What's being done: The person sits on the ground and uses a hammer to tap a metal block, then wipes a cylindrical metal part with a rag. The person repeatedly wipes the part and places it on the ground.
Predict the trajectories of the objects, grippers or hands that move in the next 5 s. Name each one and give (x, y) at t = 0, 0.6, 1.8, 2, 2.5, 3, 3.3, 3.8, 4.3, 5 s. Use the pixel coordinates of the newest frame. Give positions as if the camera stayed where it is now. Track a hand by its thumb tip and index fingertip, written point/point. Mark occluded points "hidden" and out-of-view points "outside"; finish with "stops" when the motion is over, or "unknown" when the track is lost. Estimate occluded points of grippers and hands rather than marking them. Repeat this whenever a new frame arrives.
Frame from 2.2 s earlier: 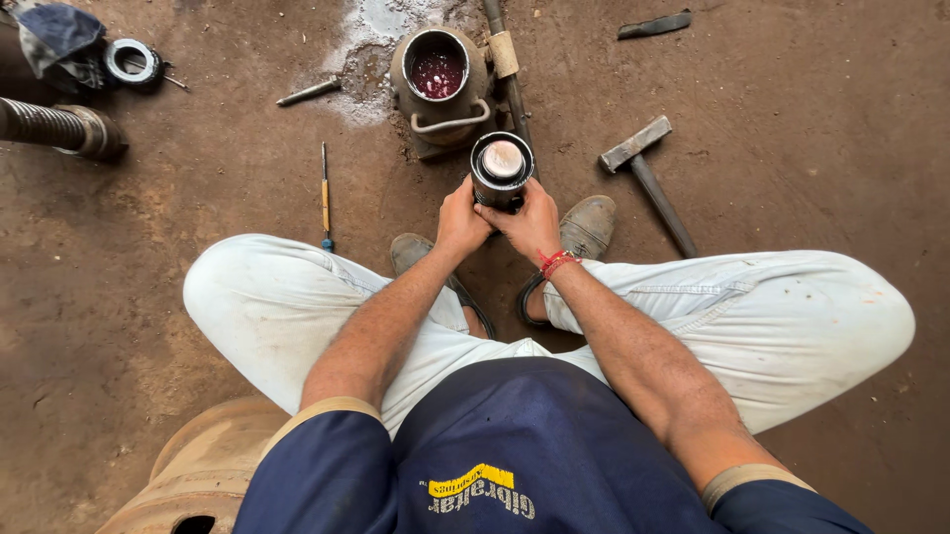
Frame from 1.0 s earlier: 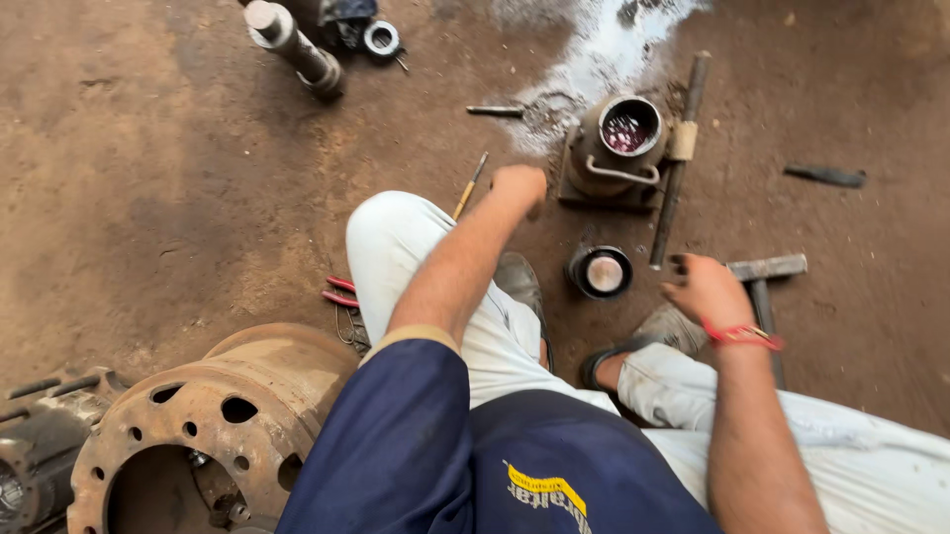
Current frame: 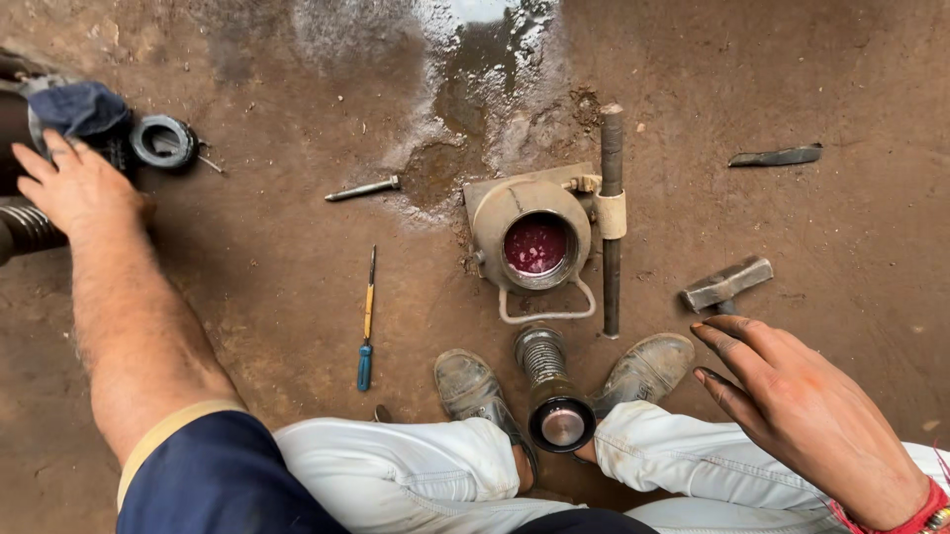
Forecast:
threaded metal jack ram: (552, 393) (552, 393) (552, 393) (552, 393) (552, 393) (552, 393) (571, 358) (565, 366) (588, 364) (633, 405)
dirty grey-blue rag: (77, 108) (77, 108) outside (510, 318) (760, 327) (687, 265) (676, 262) (608, 300) (628, 305) (617, 321)
left hand: (147, 197)/(70, 135) (3, 178)/outside unknown
right hand: (707, 385)/(705, 331) (716, 411)/(709, 355) outside (578, 519)/(550, 430) (780, 389)/(731, 359) (689, 310)/(702, 286) (673, 309)/(688, 291) (625, 347)/(613, 336) (645, 345)/(629, 335) (663, 359)/(647, 364)

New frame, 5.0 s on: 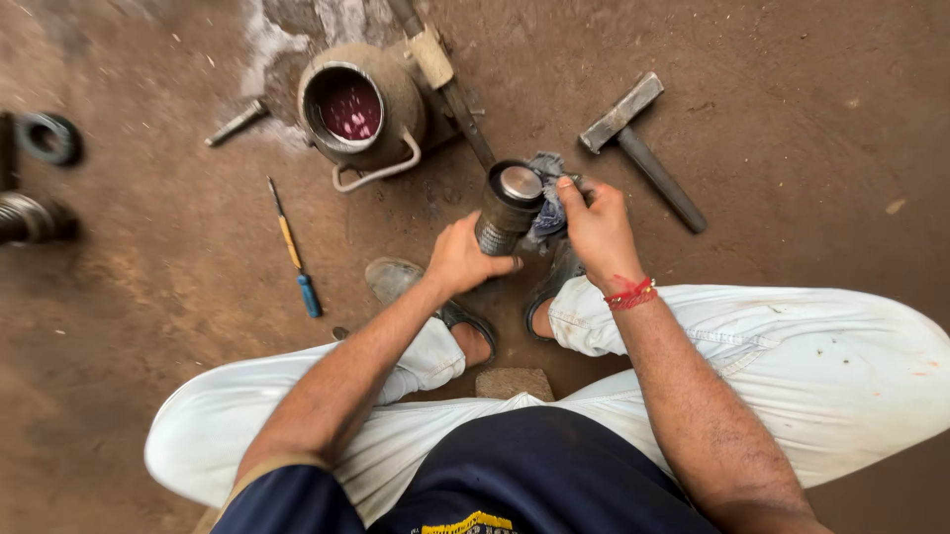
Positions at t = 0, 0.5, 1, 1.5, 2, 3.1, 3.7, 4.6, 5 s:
threaded metal jack ram: (505, 215) (491, 311) (449, 336) (446, 308) (438, 305) (452, 287) (458, 313) (448, 386) (438, 392)
dirty grey-blue rag: (548, 196) (480, 267) (394, 276) (454, 216) (504, 206) (466, 219) (482, 204) (464, 212) (462, 220)
left hand: (515, 266)/(496, 229) (521, 290)/(518, 280) (493, 298)/(490, 288) (490, 287)/(492, 280) (487, 290)/(481, 275) (495, 268)/(479, 255) (483, 293)/(485, 278) (420, 343)/(471, 318) (404, 337)/(458, 321)
right hand: (559, 186)/(551, 201) (479, 274)/(487, 253) (401, 270)/(401, 258) (471, 199)/(478, 192) (507, 194)/(522, 181) (433, 234)/(470, 211) (483, 197)/(462, 205) (472, 221)/(426, 224) (441, 230)/(434, 210)

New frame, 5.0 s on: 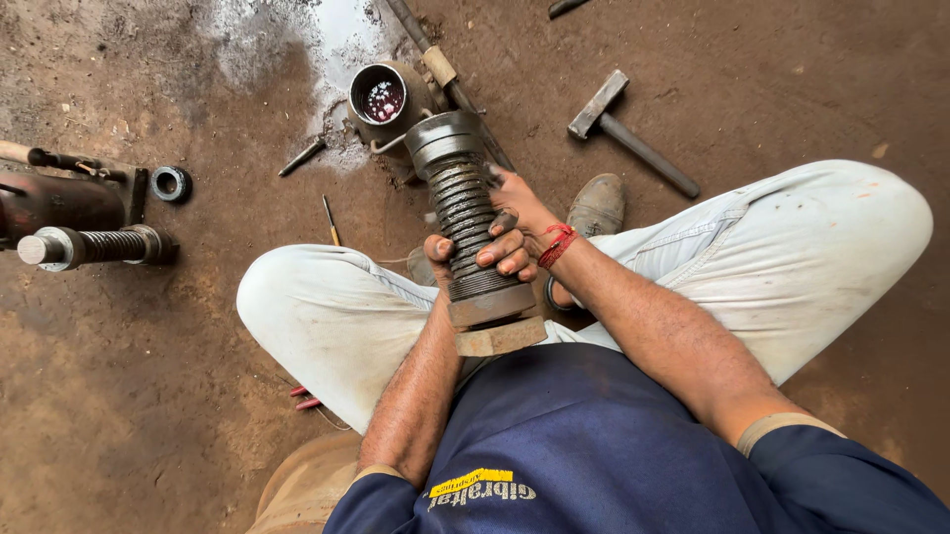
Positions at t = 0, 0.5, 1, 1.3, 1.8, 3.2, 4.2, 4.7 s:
threaded metal jack ram: (469, 230) (466, 222) (512, 214) (520, 211) (515, 210) (488, 218) (541, 210) (557, 207)
dirty grey-blue rag: (490, 175) (525, 114) (517, 114) (488, 137) (518, 123) (550, 105) (468, 172) (539, 115)
left hand: (441, 248)/(489, 231) (456, 233)/(499, 213) (527, 233)/(547, 212) (538, 225)/(544, 202) (541, 226)/(542, 209) (499, 229)/(521, 203) (561, 212)/(553, 204) (577, 217)/(547, 192)
right hand: (471, 183)/(464, 171) (538, 116)/(527, 87) (525, 156)/(517, 107) (481, 175)/(484, 131) (506, 124)/(519, 118) (544, 135)/(556, 82) (504, 194)/(482, 196) (508, 172)/(511, 162)

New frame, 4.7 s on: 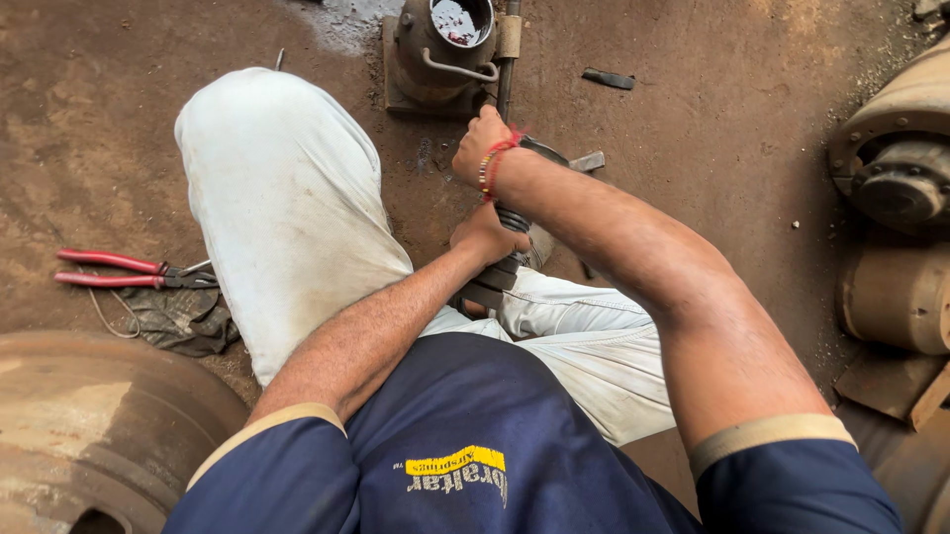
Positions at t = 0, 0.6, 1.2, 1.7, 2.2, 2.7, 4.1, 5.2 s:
threaded metal jack ram: (508, 230) (516, 223) (505, 211) (493, 202) (490, 201) (488, 206) (470, 213) (477, 219)
dirty grey-blue rag: (537, 150) (625, 151) (589, 165) (667, 170) (515, 174) (513, 177) (541, 174) (527, 156)
left hand: (526, 248)/(500, 212) (521, 257)/(502, 224) (521, 238)/(507, 221) (514, 227)/(503, 209) (513, 218)/(493, 206) (511, 222)/(494, 208) (488, 236)/(480, 218) (500, 220)/(474, 207)
right hand: (479, 172)/(484, 167) (611, 129)/(608, 140) (590, 162)/(616, 137) (636, 158)/(656, 158) (498, 200)/(517, 153) (494, 182)/(511, 173) (569, 159)/(544, 162) (497, 178)/(511, 152)

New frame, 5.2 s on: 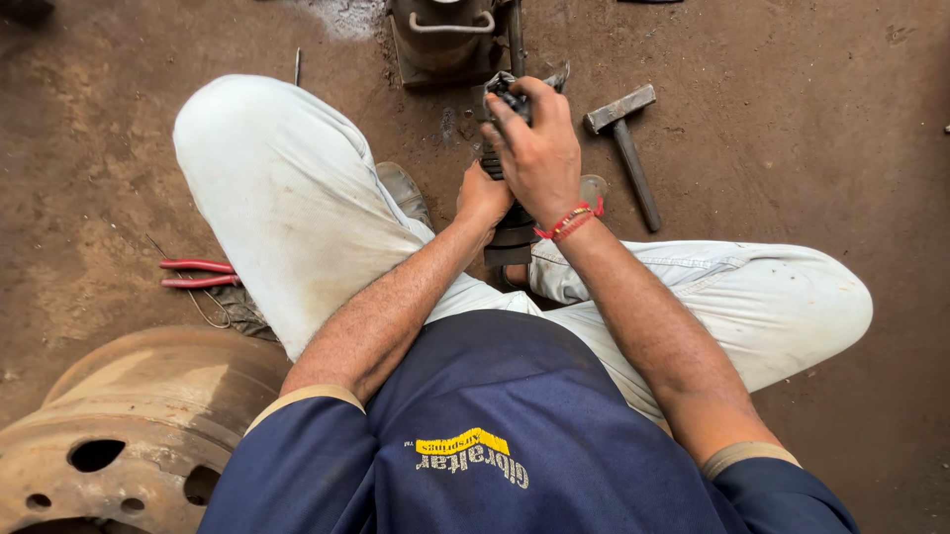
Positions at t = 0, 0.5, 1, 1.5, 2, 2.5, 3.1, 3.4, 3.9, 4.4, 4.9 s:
threaded metal jack ram: (502, 178) (499, 172) (490, 170) (546, 190) (552, 225) (528, 210) (514, 204) (511, 205) (517, 206) (520, 209) (508, 212)
dirty grey-blue rag: (514, 96) (530, 103) (528, 135) (488, 149) (547, 167) (519, 135) (583, 149) (593, 156) (553, 158) (537, 142) (575, 163)
left hand: (524, 174)/(497, 166) (521, 186)/(506, 175) (511, 189)/(503, 174) (557, 230)/(565, 209) (541, 265)/(534, 230) (540, 241)/(520, 218) (530, 229)/(512, 214) (531, 226)/(517, 219) (536, 222)/(520, 212) (545, 223)/(517, 213) (530, 224)/(511, 212)
right hand: (488, 129)/(495, 98) (510, 100)/(534, 108) (530, 95)/(519, 101) (547, 100)/(526, 107) (552, 193)/(552, 181) (564, 193)/(560, 182) (578, 146)/(589, 121) (582, 162)/(601, 139) (548, 167)/(551, 143) (530, 185)/(514, 158) (577, 153)/(580, 137)

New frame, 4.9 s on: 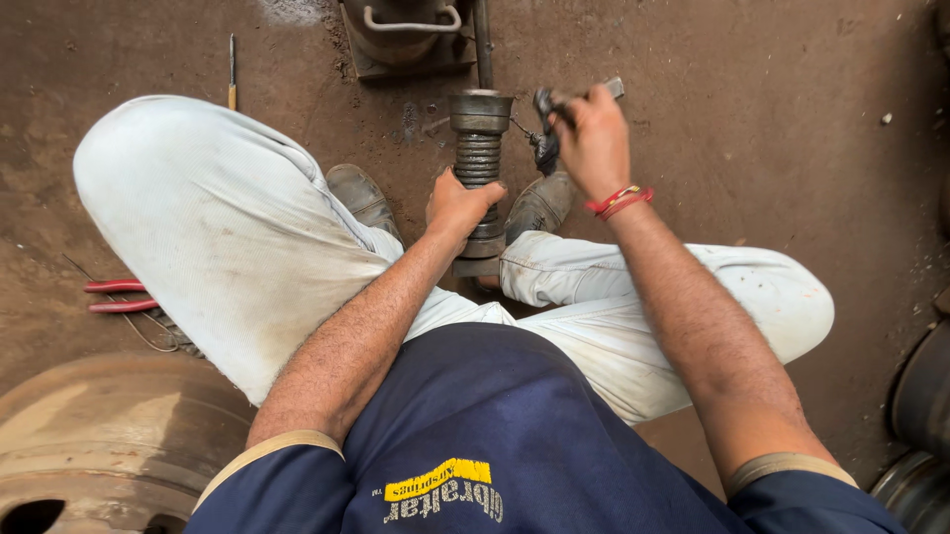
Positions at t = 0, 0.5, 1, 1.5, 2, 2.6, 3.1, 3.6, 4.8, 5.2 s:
threaded metal jack ram: (478, 178) (440, 176) (476, 175) (454, 223) (446, 213) stops
dirty grey-blue rag: (551, 128) (611, 99) (667, 123) (687, 120) (748, 105) (735, 85) (667, 131) (676, 111) (757, 108) (760, 94)
left hand: (501, 192)/(481, 178) (460, 197)/(444, 175) (471, 216)/(461, 172) (450, 222)/(464, 185) (406, 250)/(409, 192) (433, 185)/(418, 137) (419, 187)/(409, 149) (424, 191)/(414, 153) (421, 181)/(411, 136) (422, 182)/(413, 136)
right hand: (553, 117)/(557, 99) (641, 60)/(637, 70) (710, 100)/(706, 103) (736, 96)/(737, 125) (778, 86)/(790, 74) (763, 88)/(751, 87) (705, 134)/(687, 137) (713, 107)/(715, 99) (803, 112)/(793, 111) (802, 96)/(791, 87)

